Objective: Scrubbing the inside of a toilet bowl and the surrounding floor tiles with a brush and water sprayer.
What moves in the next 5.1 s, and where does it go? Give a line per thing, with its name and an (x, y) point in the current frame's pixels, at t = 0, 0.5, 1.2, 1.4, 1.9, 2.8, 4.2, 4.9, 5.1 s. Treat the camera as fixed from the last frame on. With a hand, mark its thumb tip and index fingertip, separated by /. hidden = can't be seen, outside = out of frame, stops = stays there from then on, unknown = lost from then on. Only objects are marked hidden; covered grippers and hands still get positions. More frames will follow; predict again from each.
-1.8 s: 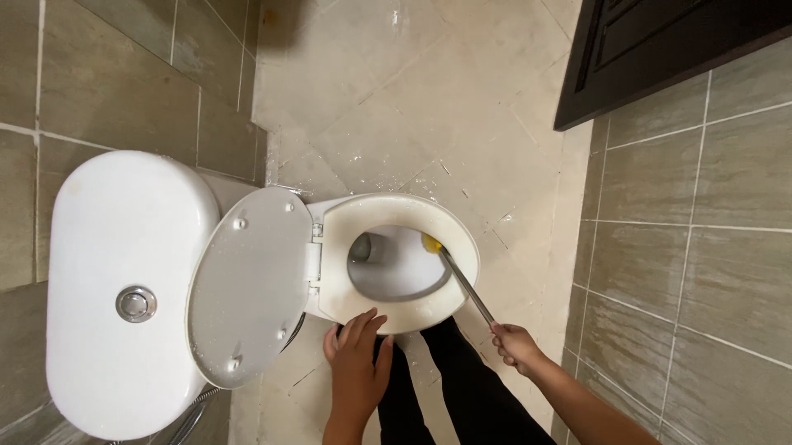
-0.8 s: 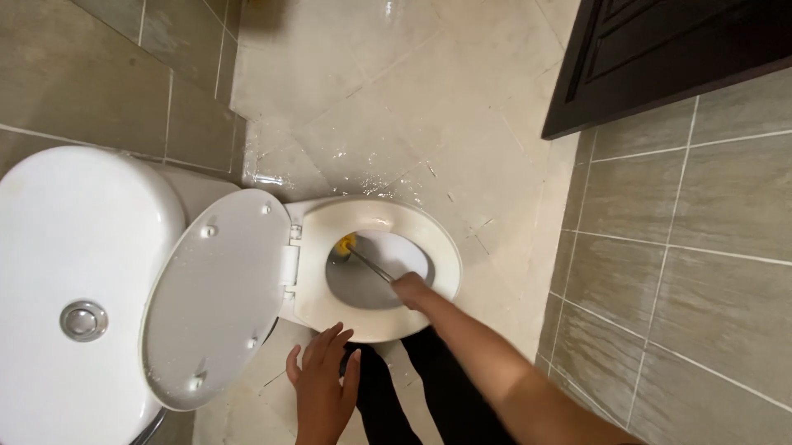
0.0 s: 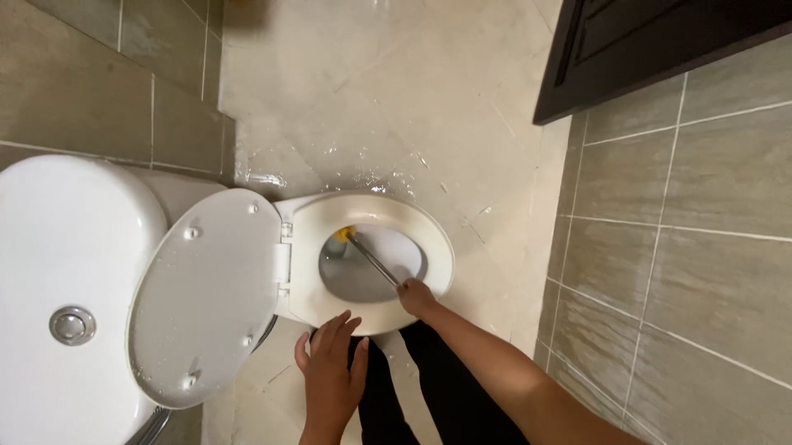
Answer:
yellow toilet brush with metal handle: (374, 261) (410, 245) (420, 214) (387, 209) (416, 201) (464, 242) (456, 250) stops
chrome handheld water sprayer with hose: hidden hidden hidden hidden hidden (7, 356) (388, 287) (377, 304) (363, 315)
left hand: (363, 344)/(357, 322) (395, 320)/(389, 302) (372, 322)/(363, 304) (358, 330)/(348, 313) (343, 341)/(334, 324) (184, 362)/(147, 357) (394, 290)/(384, 291) (383, 311)/(373, 309) (367, 320)/(363, 322)
right hand: (401, 287)/(405, 293) (435, 272)/(437, 274) (452, 248)/(449, 247) (409, 219)/(421, 223) (439, 225)/(442, 232) (497, 259)/(504, 258) (484, 282)/(487, 282) stops

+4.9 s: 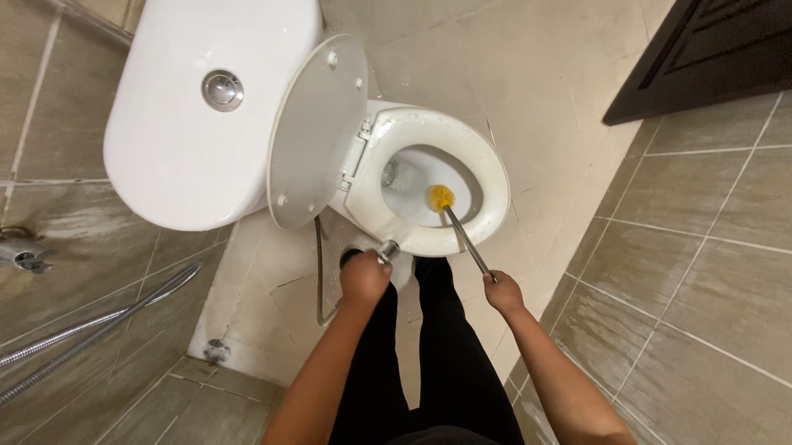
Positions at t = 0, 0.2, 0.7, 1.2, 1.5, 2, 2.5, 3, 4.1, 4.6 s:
yellow toilet brush with metal handle: (465, 239) (467, 241) (466, 248) (471, 262) (479, 252) (488, 243) (489, 236) (489, 236) (478, 239) (488, 267)
chrome handheld water sprayer with hose: (384, 255) (369, 260) (318, 288) (291, 307) (339, 302) (256, 263) (339, 203) (368, 213) outside outside
left hand: (386, 267)/(376, 264) (370, 270)/(364, 272) (323, 289)/(311, 294) (310, 312)/(296, 316) (340, 307)/(324, 306) (279, 269)/(266, 282) (346, 218)/(331, 214) (377, 231)/(362, 225) outside outside
right hand: (486, 273)/(490, 272) (486, 274)/(491, 273) (484, 281)/(481, 286) (496, 296)/(493, 299) (496, 288)/(494, 298) (514, 274)/(510, 281) (516, 275)/(511, 281) (515, 272)/(512, 282) (505, 266)/(498, 278) (512, 295)/(504, 308)

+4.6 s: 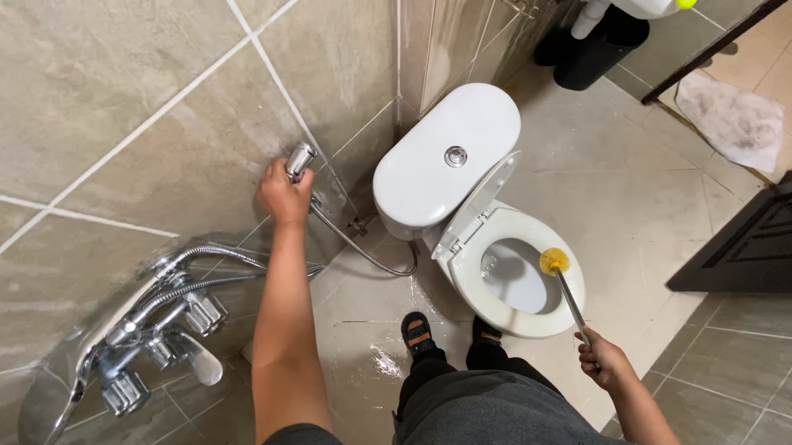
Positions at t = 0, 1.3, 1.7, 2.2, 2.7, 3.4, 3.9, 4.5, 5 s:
yellow toilet brush with metal handle: (570, 300) (746, 246) outside (774, 138) (639, 116) (641, 56) (623, 112) (625, 80) (607, 91)
left hand: (305, 167)/(289, 164) (670, 231)/(679, 193) (707, 187)/(715, 151) (691, 106)/(687, 81) (638, 103)/(626, 85) (582, 106)/(574, 94) (582, 102)/(574, 89) (576, 93)/(564, 84) (582, 92)/(568, 84)
right hand: (585, 326)/(576, 334) (773, 292)/(749, 291) outside outside/(784, 180) (670, 125)/(677, 135) (625, 119)/(628, 123) (664, 109)/(662, 109) (658, 91)/(652, 89) (644, 86)/(644, 87)

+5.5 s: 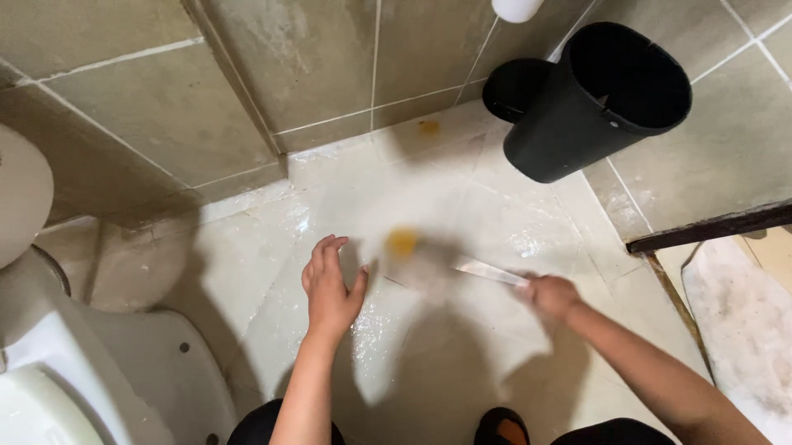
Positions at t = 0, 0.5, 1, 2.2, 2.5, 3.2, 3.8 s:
yellow toilet brush with metal handle: (464, 265) (399, 314) (295, 314) (436, 197) (339, 231) (380, 176) (341, 195)
left hand: (365, 271)/(345, 240) (366, 267)/(349, 239) (375, 275)/(364, 247) (339, 282)/(322, 252) (343, 291)/(331, 259) (350, 287)/(337, 255) (362, 285)/(348, 252)
right hand: (517, 290)/(515, 277) (460, 316)/(450, 310) (368, 328)/(371, 328) (426, 237)/(426, 251) (400, 249)/(403, 242) (394, 211)/(398, 228) (369, 237)/(375, 241)

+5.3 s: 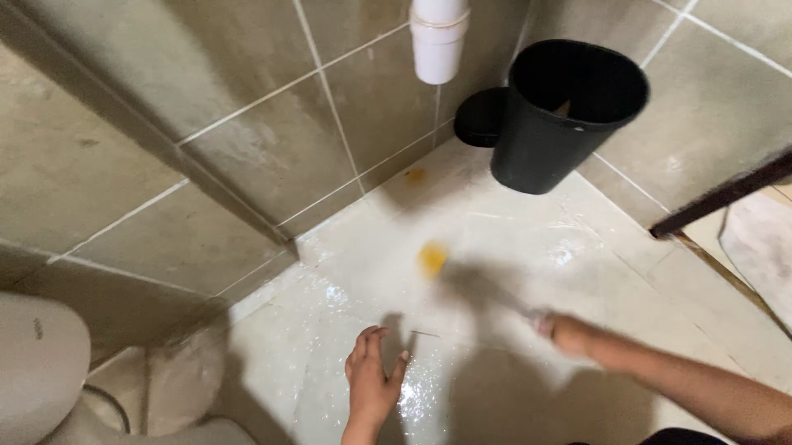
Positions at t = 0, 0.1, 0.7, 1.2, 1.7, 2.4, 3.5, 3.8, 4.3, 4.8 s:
yellow toilet brush with metal handle: (488, 292) (466, 362) (434, 366) (390, 373) (357, 295) (293, 366) (343, 245) (317, 380) (342, 347) (256, 380)
left hand: (401, 355)/(382, 331) (400, 356)/(381, 331) (379, 355)/(361, 329) (345, 380)/(319, 356) outside outside outside outside outside outside
right hand: (535, 325)/(536, 331) (523, 354)/(529, 357) (488, 349)/(483, 337) (421, 362)/(426, 357) (394, 318)/(412, 333) (340, 328)/(356, 328) (366, 277)/(373, 287) (363, 355)/(368, 338) (381, 375)/(404, 382) (291, 390)/(318, 396)

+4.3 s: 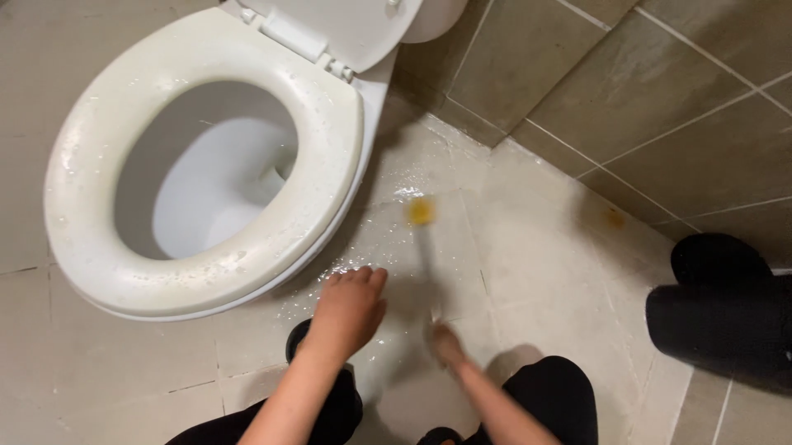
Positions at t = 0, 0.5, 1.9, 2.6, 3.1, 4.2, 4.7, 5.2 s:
yellow toilet brush with metal handle: (429, 268) (378, 213) (526, 244) (543, 271) (589, 339) (489, 269) (459, 223) (528, 272)
left hand: (380, 304)/(379, 280) (375, 302)/(379, 284) (421, 316)/(422, 290) (455, 325)/(462, 295) (532, 336)/(543, 306) (478, 294)/(485, 267) stops
right hand: (429, 314)/(429, 337) (385, 246)/(388, 270) (522, 287)/(515, 300) (521, 302)/(508, 319) (582, 381)/(569, 402) (512, 319)/(517, 319) (478, 276)/(476, 287) (491, 299)/(477, 311)

